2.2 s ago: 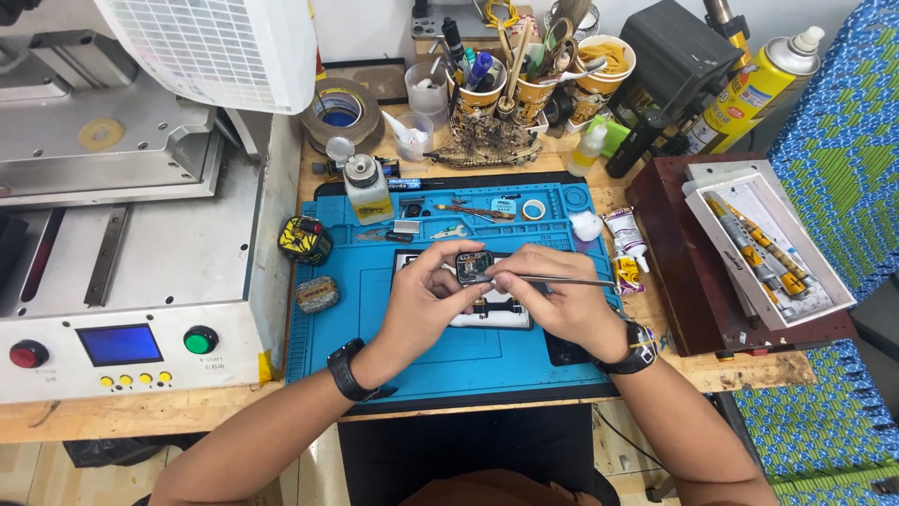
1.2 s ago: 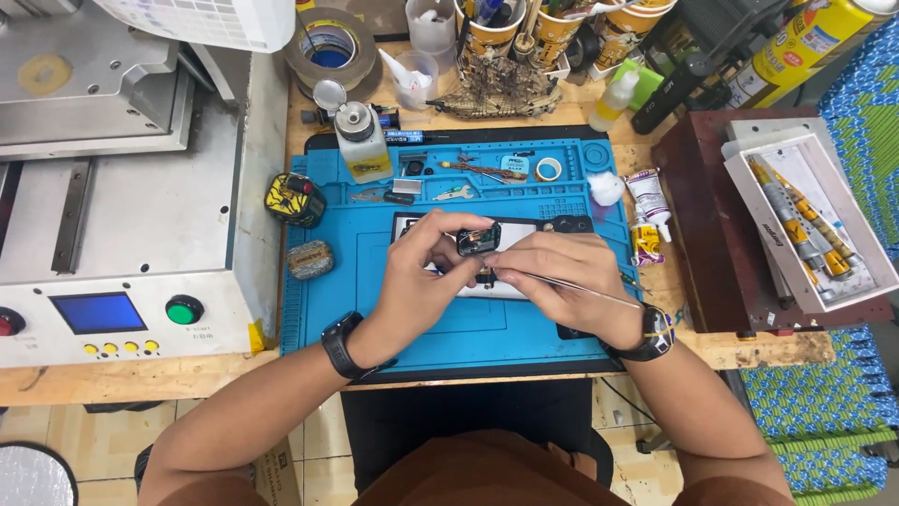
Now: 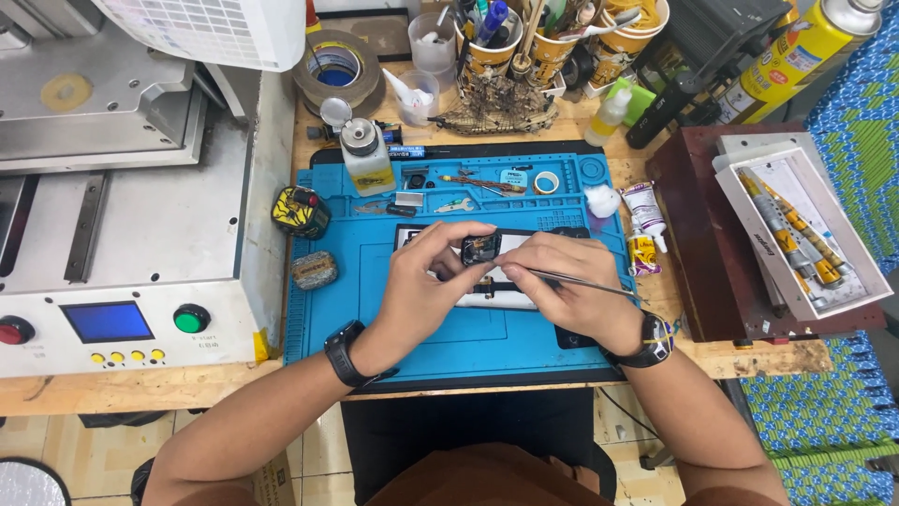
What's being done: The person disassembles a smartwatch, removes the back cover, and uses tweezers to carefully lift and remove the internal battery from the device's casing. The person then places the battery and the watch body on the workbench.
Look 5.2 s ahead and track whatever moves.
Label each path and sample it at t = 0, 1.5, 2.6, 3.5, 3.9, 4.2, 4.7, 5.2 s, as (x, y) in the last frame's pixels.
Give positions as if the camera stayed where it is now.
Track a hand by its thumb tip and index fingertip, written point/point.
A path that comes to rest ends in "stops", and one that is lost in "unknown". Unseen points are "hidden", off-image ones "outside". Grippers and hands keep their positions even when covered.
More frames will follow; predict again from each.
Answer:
long thin metal pry tool: (565, 278) (571, 264) (549, 254) stops
right hand: (504, 259)/(495, 266) (513, 251)/(502, 257) (506, 245)/(499, 239) stops

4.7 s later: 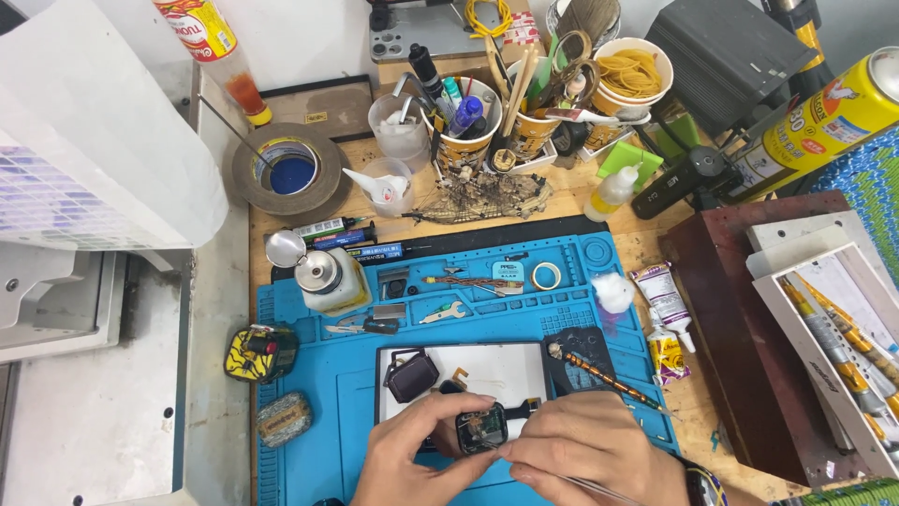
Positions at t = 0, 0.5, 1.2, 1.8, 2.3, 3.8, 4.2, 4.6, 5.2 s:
open black smartwatch body: (480, 427) (481, 427) (481, 425) (472, 413) (462, 422) (476, 430) stops
long thin metal pry tool: (575, 481) (572, 481) (569, 482) (588, 479) outside (601, 501) outside (598, 500) outside
left hand: (496, 446)/(491, 401) (495, 447)/(491, 399) (492, 446)/(489, 398) (491, 437)/(479, 389) (472, 439)/(461, 404) (488, 452)/(479, 408) stops
right hand: (510, 463)/(501, 453) (510, 465)/(499, 453) (510, 467)/(499, 453) (532, 464)/(517, 446) (500, 495)/(491, 492) (518, 471)/(506, 469) (527, 478)/(513, 474) (523, 468)/(513, 470) (540, 493)/(523, 490)

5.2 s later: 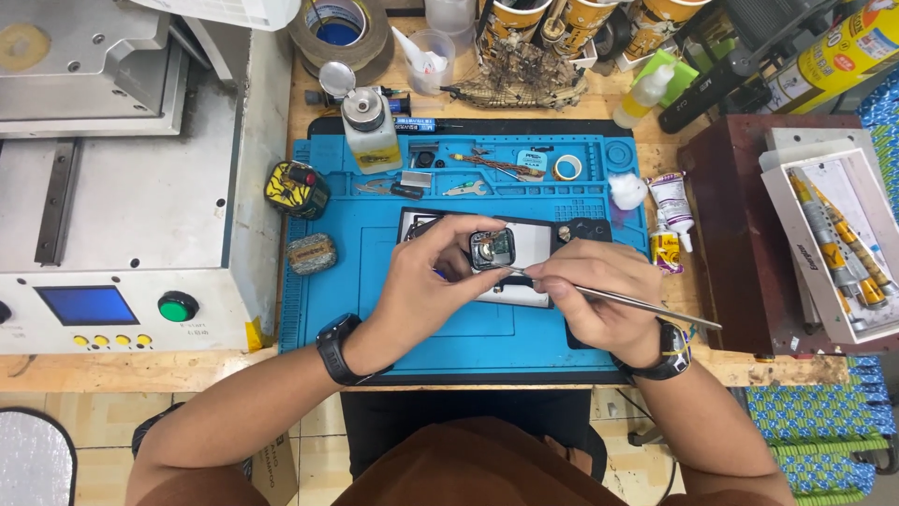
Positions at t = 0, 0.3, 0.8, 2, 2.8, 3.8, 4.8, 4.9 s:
long thin metal pry tool: (615, 298) (602, 294) (587, 303) (597, 322) (583, 321) (601, 312) (609, 302) (605, 302)
right hand: (546, 269)/(530, 275) (535, 267)/(523, 274) (520, 273)/(510, 275) (537, 296)/(522, 287) (519, 292)/(509, 283) (532, 284)/(517, 281) (535, 277)/(519, 278) (533, 276)/(516, 279)

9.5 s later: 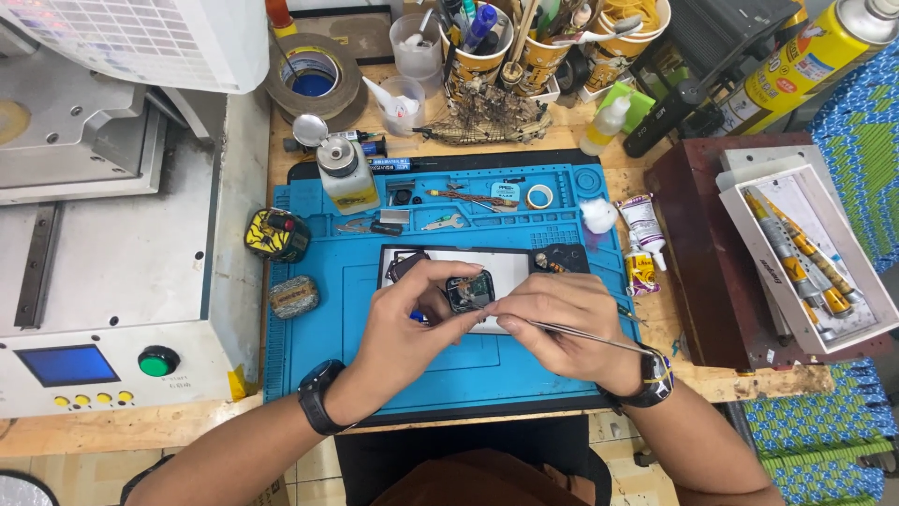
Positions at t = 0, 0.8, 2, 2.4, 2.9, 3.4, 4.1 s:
long thin metal pry tool: (569, 333) (569, 331) (584, 329) (564, 332) (583, 332) (576, 330) (593, 334)
right hand: (498, 309)/(488, 316) (498, 308)/(488, 315) (513, 306)/(500, 314) (497, 308)/(485, 310) (515, 309)/(501, 310) (504, 309)/(494, 317) (531, 318)/(514, 311)

